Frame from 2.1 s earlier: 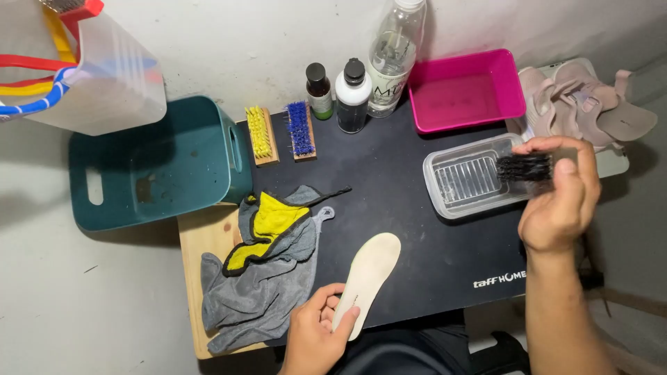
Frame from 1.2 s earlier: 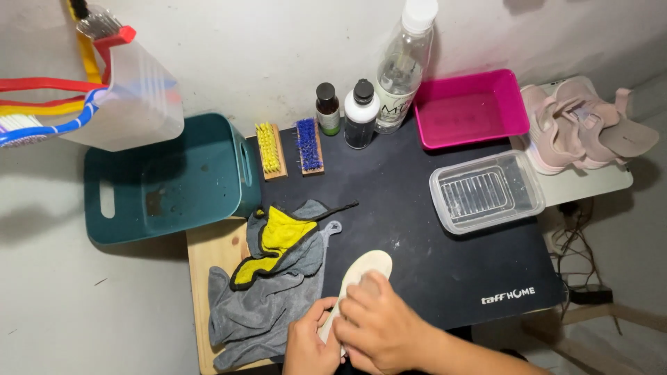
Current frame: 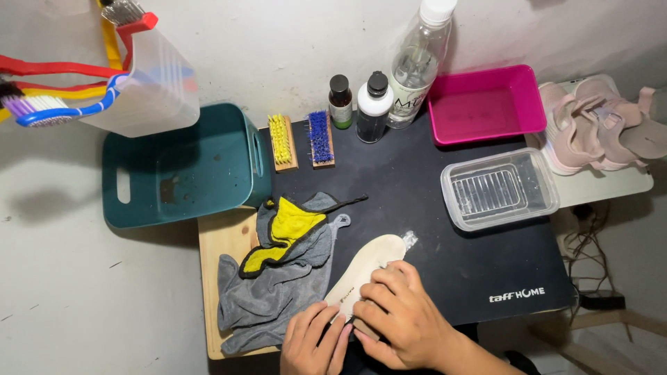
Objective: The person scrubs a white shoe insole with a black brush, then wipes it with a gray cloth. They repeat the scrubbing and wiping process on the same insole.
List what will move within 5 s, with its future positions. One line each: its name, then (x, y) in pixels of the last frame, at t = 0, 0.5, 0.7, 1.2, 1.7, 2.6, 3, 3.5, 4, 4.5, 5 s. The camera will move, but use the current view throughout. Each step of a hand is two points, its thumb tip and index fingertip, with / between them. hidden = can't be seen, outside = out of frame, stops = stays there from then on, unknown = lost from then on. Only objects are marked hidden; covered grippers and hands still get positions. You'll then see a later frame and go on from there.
white shoe insole: (361, 277) (352, 285) (365, 265) (354, 283) (365, 268) (363, 273) (375, 278) (396, 292) stops
black bristle brush with wooden back: (371, 324) hidden hidden hidden hidden (382, 316) (431, 333) (470, 315) (480, 296) stops
yellow and gray cloth: (289, 232) (289, 232) (289, 232) (289, 232) (289, 232) (289, 232) (289, 232) (289, 232) (307, 224) (341, 230) (319, 231)
left hand: (349, 326)/(345, 318) (337, 335)/(336, 328) (328, 340)/(333, 327) (340, 334)/(339, 325) (338, 341)/(337, 323) (346, 327)/(341, 318) (361, 315)/(355, 303) (379, 331)/(357, 316) (332, 247)/(336, 239) (421, 238)/(413, 248) (371, 267)/(366, 258)
right hand: (356, 331)/(358, 313) (353, 270)/(357, 258) (324, 327)/(333, 316) (359, 252)/(362, 245) (334, 330)/(350, 318) (358, 323)/(369, 311) (408, 335)/(417, 331) (462, 320)/(460, 320) (487, 297)/(477, 298) (493, 293)/(483, 295) (490, 291)/(481, 292)

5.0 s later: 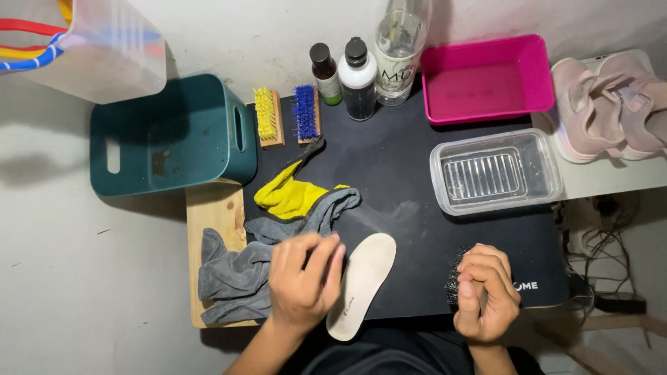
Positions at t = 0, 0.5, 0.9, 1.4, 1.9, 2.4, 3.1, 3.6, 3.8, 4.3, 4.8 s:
white shoe insole: (363, 282) (366, 271) (363, 272) (363, 272) (366, 269) (357, 263) (348, 252) (346, 264) (348, 269) (364, 253) (367, 252)
black bristle brush with wooden back: (460, 281) (452, 288) (447, 286) (448, 279) (446, 280) (459, 283) (343, 298) (376, 294) (390, 292) (424, 288) (449, 280)
left hand: (340, 246)/(335, 236) (352, 304)/(342, 282) (315, 249)/(299, 222) (290, 245)/(285, 244) (358, 300)/(343, 281) (357, 302)/(336, 278) (331, 308)/(328, 296) (339, 313)/(330, 307) (340, 311)/(331, 305) (338, 304)/(335, 305) (363, 297)/(351, 283)
right hand: (467, 281)/(460, 281) (460, 288)/(453, 289) (457, 284)/(452, 285) (458, 279)/(453, 279) (458, 283)/(452, 283) (477, 286)/(462, 286) (324, 302)/(336, 284) (322, 278)/(339, 270) (340, 243)/(352, 233) (437, 298)/(423, 295) (497, 270)/(462, 282)

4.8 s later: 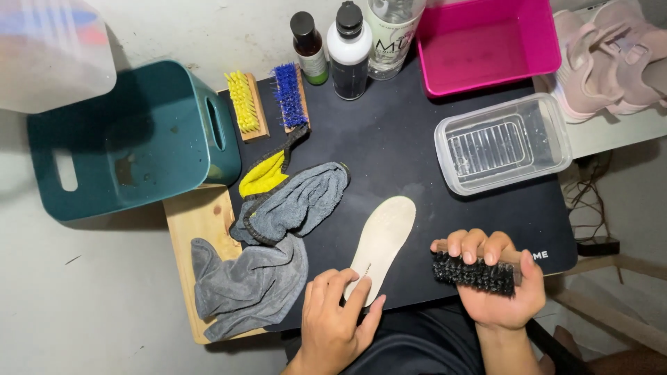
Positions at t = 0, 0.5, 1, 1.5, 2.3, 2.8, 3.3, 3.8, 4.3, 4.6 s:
white shoe insole: (380, 247) (389, 236) (392, 227) (398, 212) (395, 232) (394, 226) (396, 214) (400, 204) (403, 221) (394, 234)
black bristle brush with wooden back: (475, 269) (487, 262) (490, 258) (492, 259) (494, 258) (492, 254) stops
left hand: (381, 295)/(367, 282) (412, 281)/(398, 250) (414, 268)/(406, 231) (428, 256)/(415, 208) (410, 284)/(395, 249) (409, 281)/(397, 236) (419, 264)/(405, 213) (428, 245)/(413, 194) (420, 262)/(402, 217) (405, 291)/(385, 248)
right hand: (526, 254)/(490, 269) (532, 240)/(503, 258) (534, 237)/(505, 257) (537, 235)/(508, 256) (537, 235)/(508, 256) (536, 231)/(509, 253) stops

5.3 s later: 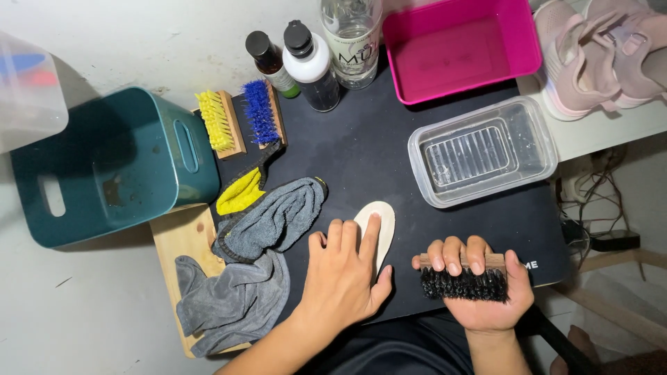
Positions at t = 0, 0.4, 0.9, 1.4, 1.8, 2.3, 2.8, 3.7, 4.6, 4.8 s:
white shoe insole: (376, 240) (372, 245) (366, 250) (369, 248) (374, 241) (368, 247) (364, 254) (372, 248) (373, 255) (367, 256)
black bristle brush with wooden back: (464, 279) (464, 283) (463, 278) (463, 277) (464, 278) (464, 283) (431, 315) (426, 308) (425, 315) (429, 313)
left hand: (392, 266)/(373, 216) (383, 269)/(366, 222) (365, 306)/(351, 266) (374, 293)/(359, 244) (381, 268)/(367, 217) (368, 282)/(351, 246) (366, 314)/(346, 260) (371, 284)/(357, 234) (380, 275)/(362, 218) (364, 295)/(351, 259)
right hand: (509, 253)/(478, 277) (511, 256)/(480, 280) (509, 252)/(479, 275) (511, 252)/(479, 274) (512, 252)/(480, 275) (512, 255)/(481, 280) (429, 301)/(424, 318) (403, 289)/(409, 313) (404, 292)/(406, 321) (407, 292)/(411, 319)

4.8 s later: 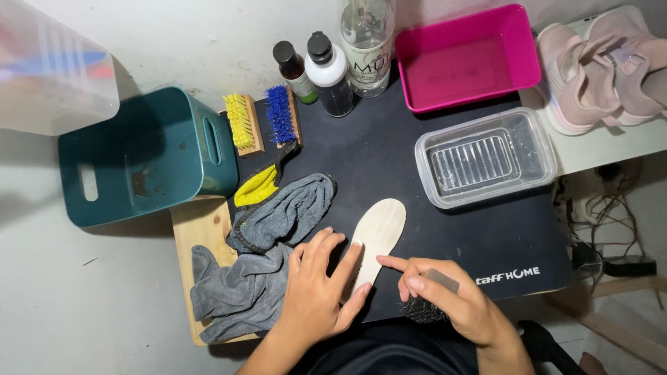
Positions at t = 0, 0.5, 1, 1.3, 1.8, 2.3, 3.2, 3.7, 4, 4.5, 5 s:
white shoe insole: (373, 245) (371, 245) (373, 244) (373, 243) (375, 242) (382, 235) (361, 247) (361, 249) (362, 249) (362, 248) (355, 255)
left hand: (368, 282)/(358, 248) (366, 300)/(353, 264) (368, 290)/(361, 247) (368, 288)/(362, 246) (374, 280)/(367, 235) (385, 253)/(382, 209) (362, 285)/(344, 270) (360, 292)/(342, 265) (376, 291)/(345, 263) (367, 304)/(346, 263) (355, 292)/(335, 260)
right hand: (409, 278)/(412, 305) (411, 274)/(412, 302) (411, 273)/(412, 301) (411, 273)/(412, 301) (411, 273)/(414, 300) (412, 273)/(412, 299) (404, 277)/(410, 304) (405, 277)/(409, 307) (405, 279)/(409, 307) (410, 276)/(413, 301) (443, 256)/(418, 297)

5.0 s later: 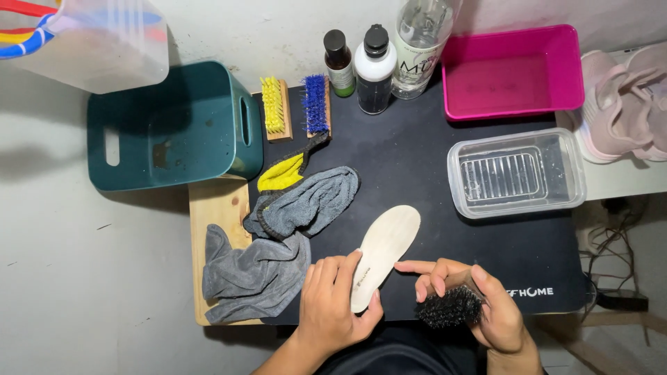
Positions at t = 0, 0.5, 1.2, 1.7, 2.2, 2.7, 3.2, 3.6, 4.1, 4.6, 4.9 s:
white shoe insole: (380, 253) (356, 253) (353, 244) (349, 248) (351, 263) (364, 241) (353, 268) (354, 265) (372, 229) (370, 230) (359, 256)
black bristle brush with wooden back: (449, 307) (432, 293) hidden hidden hidden hidden hidden hidden hidden (335, 303) (407, 273)
left hand: (377, 289)/(360, 256) (353, 300)/(342, 283) (334, 320)/(333, 307) (338, 316)/(338, 304) (354, 322)/(337, 302) (337, 311)/(343, 302) (361, 325)/(342, 310) (360, 328)/(343, 311) (335, 314)/(341, 316) (329, 311)/(331, 314) (358, 326)/(342, 311)
right hand: (476, 264)/(443, 302) (460, 274)/(427, 283) (323, 296)/(346, 287) (337, 283)/(355, 269) (347, 224)/(368, 219) (320, 321)/(343, 306) (344, 226)/(363, 221) (350, 210)/(370, 209) (307, 293)/(326, 281) (311, 307)/(334, 294) (439, 234)/(418, 265)

